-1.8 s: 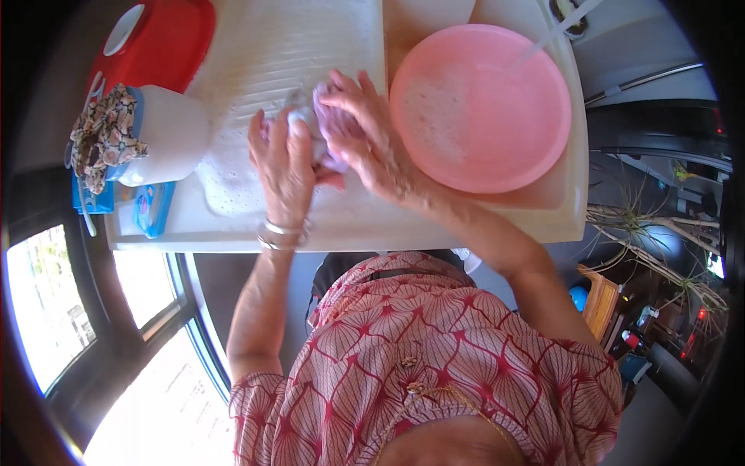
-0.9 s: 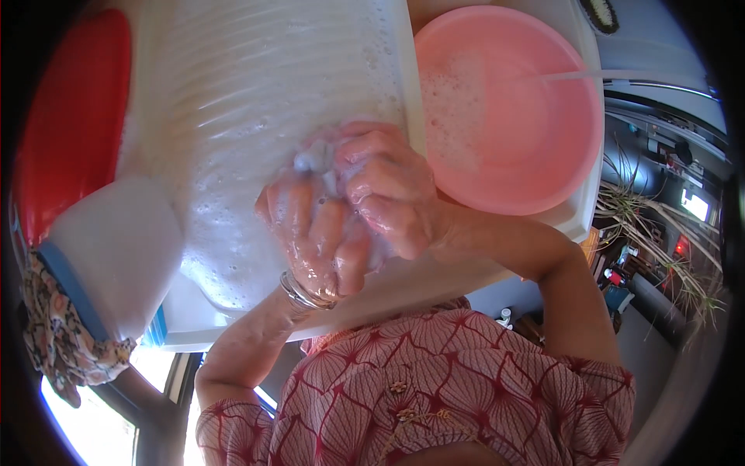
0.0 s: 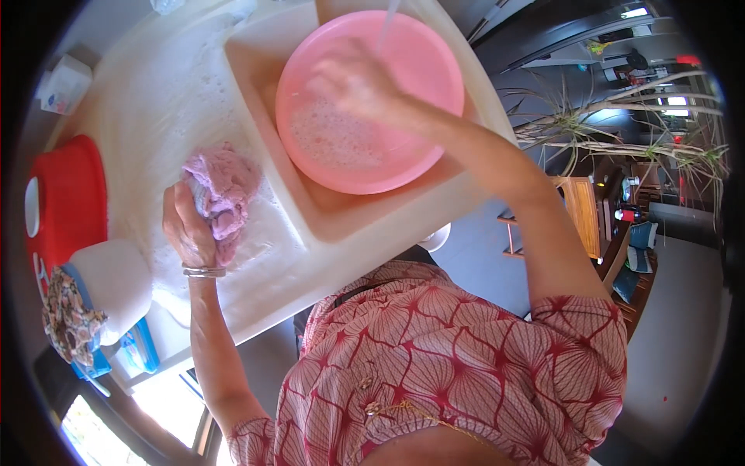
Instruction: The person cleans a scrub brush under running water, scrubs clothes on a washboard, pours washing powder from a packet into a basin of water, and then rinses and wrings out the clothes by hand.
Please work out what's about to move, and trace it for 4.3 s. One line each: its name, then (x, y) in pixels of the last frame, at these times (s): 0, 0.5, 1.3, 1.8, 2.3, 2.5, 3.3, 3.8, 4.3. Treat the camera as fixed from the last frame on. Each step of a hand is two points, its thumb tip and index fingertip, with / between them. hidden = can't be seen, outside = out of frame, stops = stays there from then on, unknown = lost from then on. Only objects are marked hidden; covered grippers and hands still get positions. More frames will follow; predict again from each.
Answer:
pink plastic basin: (369, 103) (368, 92) (414, 94) (360, 108) (364, 113) stops
pink garment: (223, 192) (205, 217) (201, 234) (205, 212) (337, 138) (355, 134) (330, 118) (366, 100) (357, 121)
pale blue-white garment: (198, 198) (189, 178) (189, 181) (185, 184) (303, 151) (346, 134) (331, 145) (333, 97) (331, 55)
left hand: (177, 184)/(190, 187) (167, 183)/(175, 174) (169, 180)/(175, 169) (166, 181)/(175, 174) (259, 116)/(288, 118) (321, 118)/(321, 127) (310, 123)/(302, 118) (328, 8)/(334, 5) outside
right hand: (317, 86)/(318, 67) (380, 21)/(385, 14) outside (425, 62)/(416, 43) (342, 46)/(342, 53) (315, 44)/(322, 51) (322, 88)/(323, 94) (355, 88)/(331, 78) (355, 49)/(344, 48)

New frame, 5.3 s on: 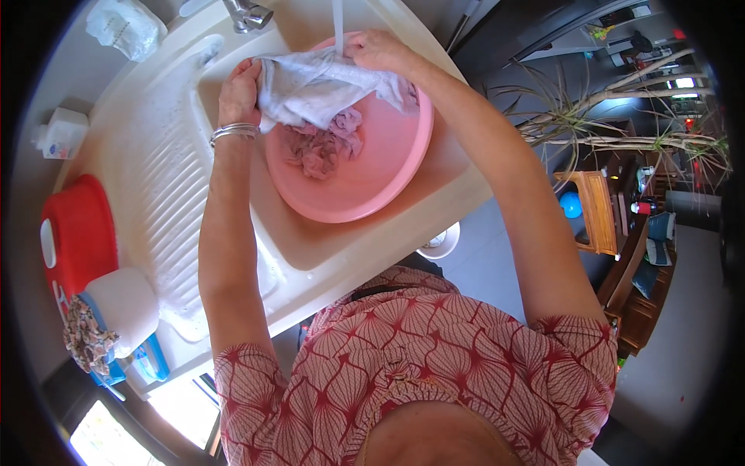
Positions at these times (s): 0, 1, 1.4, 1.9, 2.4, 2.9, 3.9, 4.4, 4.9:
pale blue-white garment: (320, 86) (329, 130) (343, 110) (304, 91) (325, 76) (341, 78) (308, 116) (294, 105) (344, 85)
left hand: (257, 61)/(263, 55) (316, 106)/(327, 114) (324, 112)/(330, 106) (292, 76)/(286, 61) (289, 80)/(304, 69) (288, 95)/(291, 76) (296, 103)/(291, 103) (299, 86)/(299, 88) (303, 89)/(323, 84)
right hand: (346, 57)/(343, 55) (293, 107)/(297, 106) (307, 78)/(314, 76) (342, 102)/(329, 97) (337, 24)/(326, 21) (366, 17)/(373, 7) (282, 150)/(293, 144) (282, 104)/(289, 102) (305, 68)/(314, 65)

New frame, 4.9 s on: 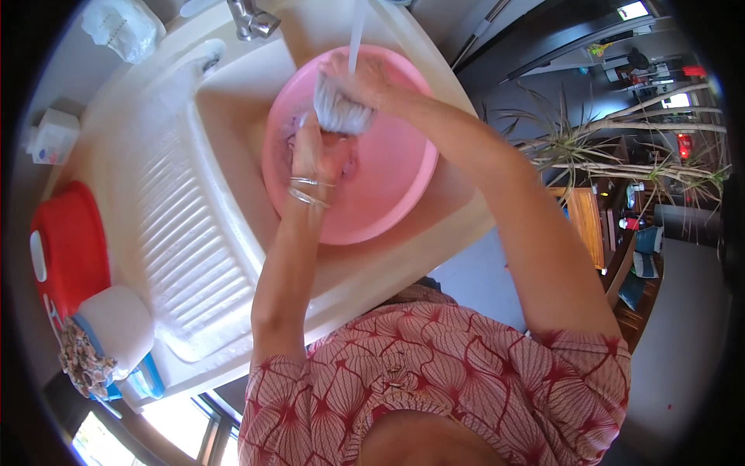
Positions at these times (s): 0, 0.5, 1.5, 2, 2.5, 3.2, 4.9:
pale blue-white garment: (340, 105) (315, 115) (331, 97) (330, 101) (333, 142) (343, 129) (290, 144)
left hand: (296, 107)/(317, 102) (304, 103)/(317, 93) (314, 128)/(316, 127) (264, 106)/(264, 97) (325, 112)/(325, 101) (339, 135)/(341, 128) (322, 146)/(325, 128)
right hand: (300, 86)/(309, 82) (305, 111)/(301, 102) (339, 50)/(324, 52) (384, 21)/(376, 23) (322, 74)/(323, 77) (316, 106)/(320, 107) (301, 127)/(310, 124)

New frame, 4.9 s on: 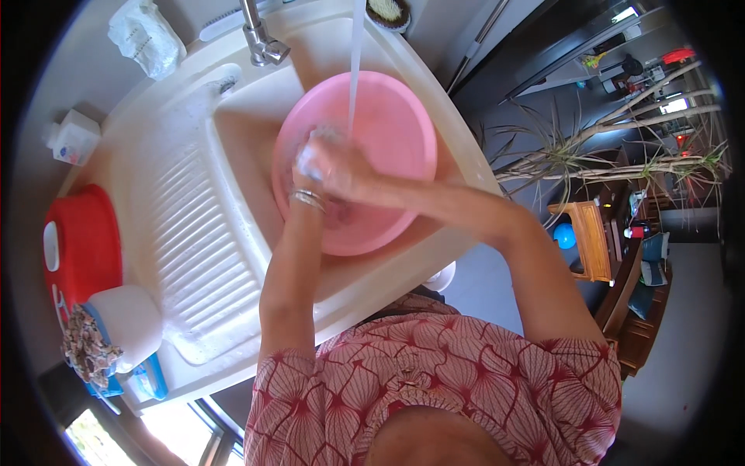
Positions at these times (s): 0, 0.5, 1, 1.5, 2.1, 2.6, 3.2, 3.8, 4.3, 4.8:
pale blue-white garment: (310, 158) (350, 122) (334, 162) (363, 133) (348, 127) (364, 175) (331, 194) (317, 158) (349, 149) (362, 150)
chrome faucet handle: (274, 52) (274, 52) (274, 52) (274, 52) (274, 52) (274, 52) (269, 55) (263, 66) stops
left hand: (338, 161)/(342, 145) (334, 152)/(353, 157) (342, 129)/(351, 127) (363, 151)/(367, 142) (346, 154)/(361, 153) (332, 128)/(361, 133) (315, 174)/(333, 167) (294, 146)/(314, 131) (322, 131)/(365, 129) (381, 138)/(375, 144)
right hand: (320, 143)/(329, 141) (359, 81)/(356, 81) (327, 175)/(325, 167) (373, 87)/(378, 91) (367, 87)/(363, 81) (392, 201)/(363, 183) (263, 69)/(267, 67) (306, 93)/(296, 100) (331, 108)/(313, 94) (326, 124)/(320, 119)

